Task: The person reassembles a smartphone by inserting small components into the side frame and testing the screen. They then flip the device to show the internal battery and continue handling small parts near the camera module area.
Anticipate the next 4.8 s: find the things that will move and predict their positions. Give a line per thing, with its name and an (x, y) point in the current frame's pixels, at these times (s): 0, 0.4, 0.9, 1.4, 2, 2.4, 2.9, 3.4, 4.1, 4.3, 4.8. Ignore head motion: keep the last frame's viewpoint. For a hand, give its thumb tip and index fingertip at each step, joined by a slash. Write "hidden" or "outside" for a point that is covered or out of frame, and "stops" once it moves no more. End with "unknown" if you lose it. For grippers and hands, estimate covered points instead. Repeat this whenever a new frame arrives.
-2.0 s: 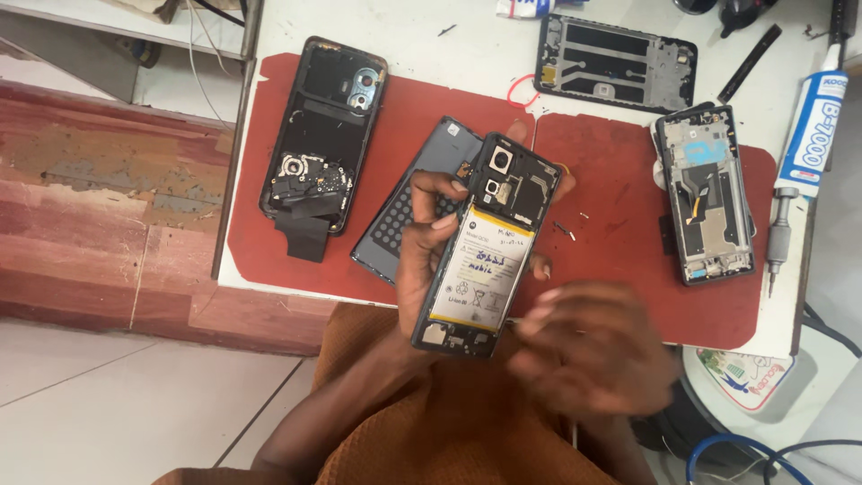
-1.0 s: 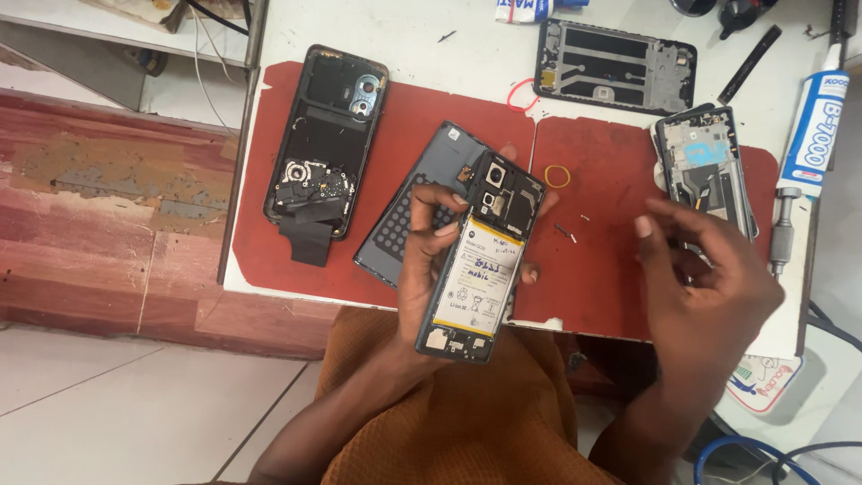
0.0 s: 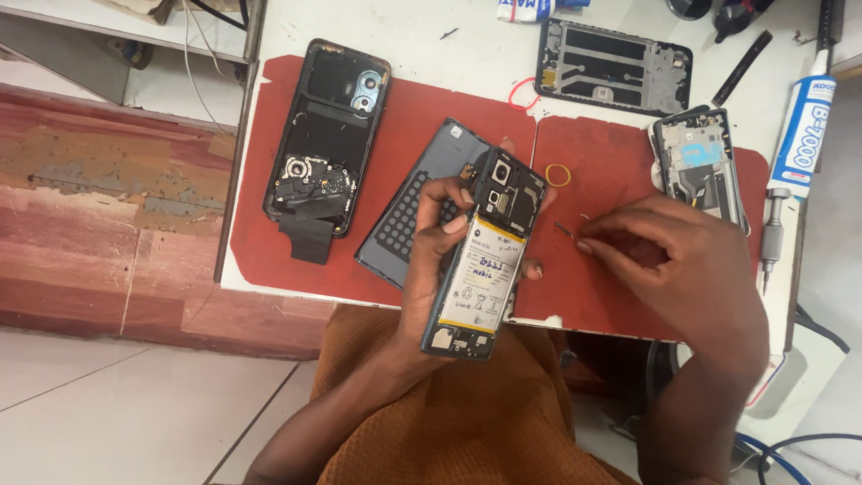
open smartphone with exposed white battery: (485, 253) (483, 252) (484, 251) (484, 252) (486, 252) (489, 255) (490, 259) (491, 261) (503, 274) (505, 273) (515, 280)
tiny silver side-button piece: (574, 237) hidden hidden hidden (555, 271) (528, 245) (508, 233) (504, 234) (518, 248) hidden hidden
left hand: (462, 220)/(469, 202) (459, 218)/(465, 200) (459, 219)/(464, 201) (461, 218)/(469, 202) (463, 223)/(470, 207) (467, 228)/(477, 210) (468, 237)/(476, 214) (472, 235)/(477, 228) (501, 263)/(496, 240) (504, 266)/(495, 239) (514, 274)/(509, 257)
right hand: (590, 246)/(591, 224) (574, 239)/(586, 226) (621, 235)/(626, 226) (588, 267)/(581, 245) (564, 283)/(559, 254) (530, 256)/(536, 231) (517, 247)/(525, 220) (508, 249)/(519, 218) (528, 261)/(539, 236) (531, 261)/(544, 239) (538, 268)/(559, 248)

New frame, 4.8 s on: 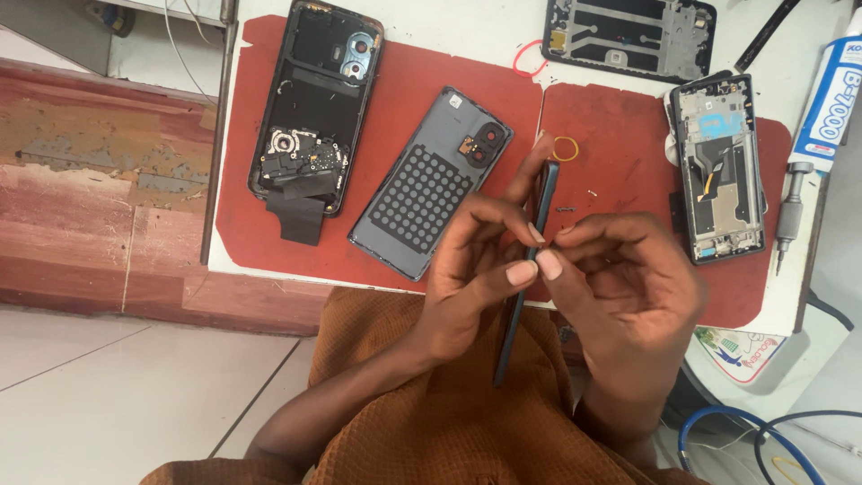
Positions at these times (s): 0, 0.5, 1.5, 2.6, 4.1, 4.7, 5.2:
open smartphone with exposed white battery: (527, 273) (526, 276) (535, 281) (513, 269) (501, 253) (509, 260) (523, 272)
left hand: (526, 267)/(520, 247) (526, 271)/(522, 251) (539, 281)/(534, 261) (506, 256)/(507, 229) (478, 226)/(482, 211) (495, 245)/(495, 226) (521, 268)/(523, 244)
right hand: (551, 258)/(576, 236) (552, 263)/(580, 221) (558, 268)/(583, 202) (553, 255)/(569, 217) (580, 266)/(586, 248) (570, 276)/(571, 254) (570, 272)/(586, 256)

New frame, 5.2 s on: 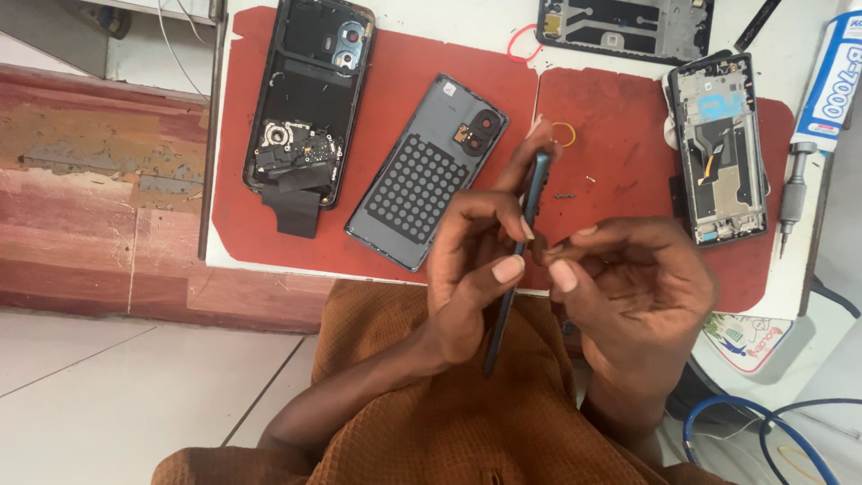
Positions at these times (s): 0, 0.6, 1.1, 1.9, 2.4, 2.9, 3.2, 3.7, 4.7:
open smartphone with exposed white battery: (517, 263) (534, 263) (544, 262) (540, 264) (529, 264) (526, 265) (528, 267) (522, 260) (526, 268)
left hand: (515, 259)/(517, 234) (541, 267)/(540, 249) (556, 274)/(554, 248) (548, 275)/(549, 254) (535, 265)/(533, 250) (521, 261)/(527, 246) (525, 263)/(531, 247) (520, 255)/(523, 233) (525, 266)/(531, 248)
right hand: (567, 262)/(583, 245) (563, 255)/(593, 226) (573, 257)/(611, 217) (567, 256)/(618, 197) (548, 259)/(596, 183) (544, 249)/(602, 170) (548, 253)/(582, 163) (541, 245)/(559, 230) (548, 263)/(567, 218)

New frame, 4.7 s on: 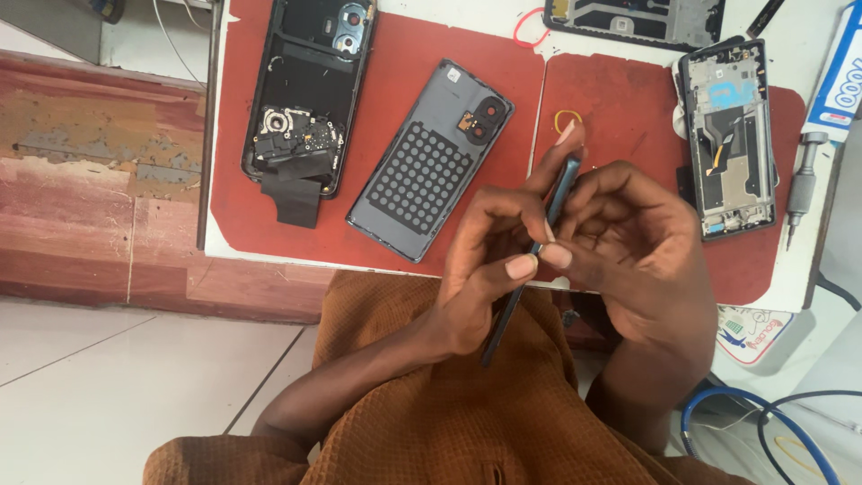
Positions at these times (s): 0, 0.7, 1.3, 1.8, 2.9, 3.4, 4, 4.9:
open smartphone with exposed white battery: (531, 260) (521, 254) (525, 259) (524, 259) (553, 275) (580, 249) (619, 249) (461, 170)
left hand: (530, 258)/(537, 239) (513, 254)/(524, 219) (519, 257)/(532, 235) (519, 257)/(533, 235) (549, 271)/(560, 233) (580, 232)/(598, 196) (616, 235)/(651, 192) (439, 148)/(487, 113)
right hand: (553, 255)/(573, 209) (548, 247)/(561, 205) (547, 253)/(565, 215) (546, 253)/(563, 213) (579, 261)/(590, 230) (615, 227)/(629, 199) (653, 228)/(666, 206) (481, 137)/(502, 93)

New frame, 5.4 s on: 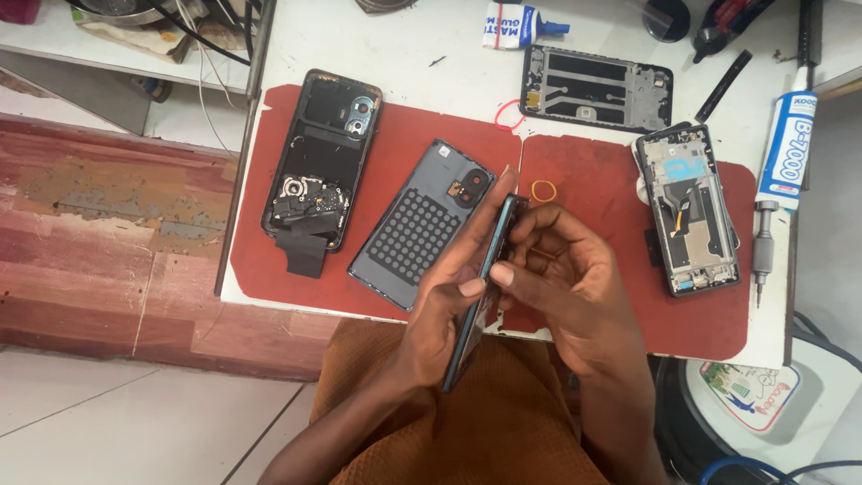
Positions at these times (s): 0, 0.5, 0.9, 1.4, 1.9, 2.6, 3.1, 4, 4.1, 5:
left hand: (476, 287)/(501, 179) (480, 291)/(504, 186) (480, 290)/(504, 189) (481, 292)/(508, 191) (464, 266)/(495, 185) (482, 286)/(503, 185) (483, 290)/(506, 185) (487, 286)/(505, 187) stops

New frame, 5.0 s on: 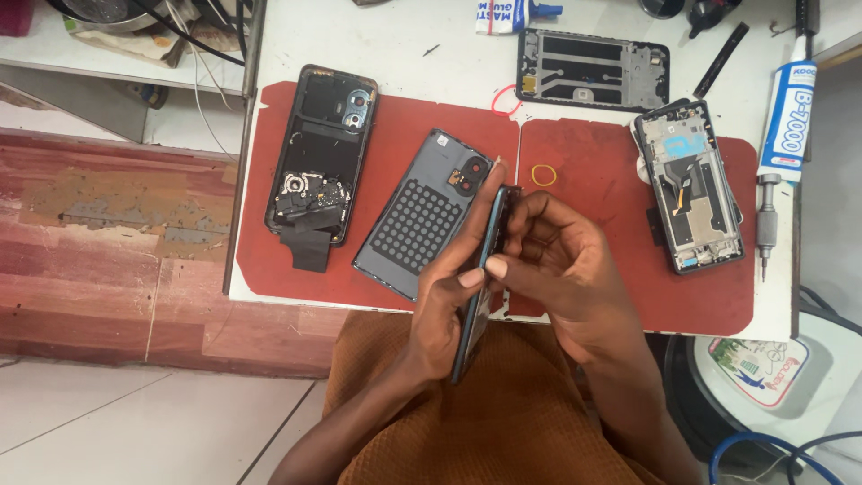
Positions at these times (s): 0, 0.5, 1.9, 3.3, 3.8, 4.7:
open smartphone with exposed white battery: (483, 284) (484, 285) (484, 287) (557, 255) (556, 256) (547, 258)
left hand: (474, 273)/(490, 180) (477, 274)/(490, 175) (475, 272)/(493, 182) (500, 246)/(516, 235) (502, 239)/(512, 223) (496, 245)/(502, 227)
right hand: (494, 267)/(511, 231) (497, 267)/(508, 232) (492, 268)/(515, 238) (545, 310)/(553, 262) (540, 307)/(551, 264) (530, 311)/(539, 263)

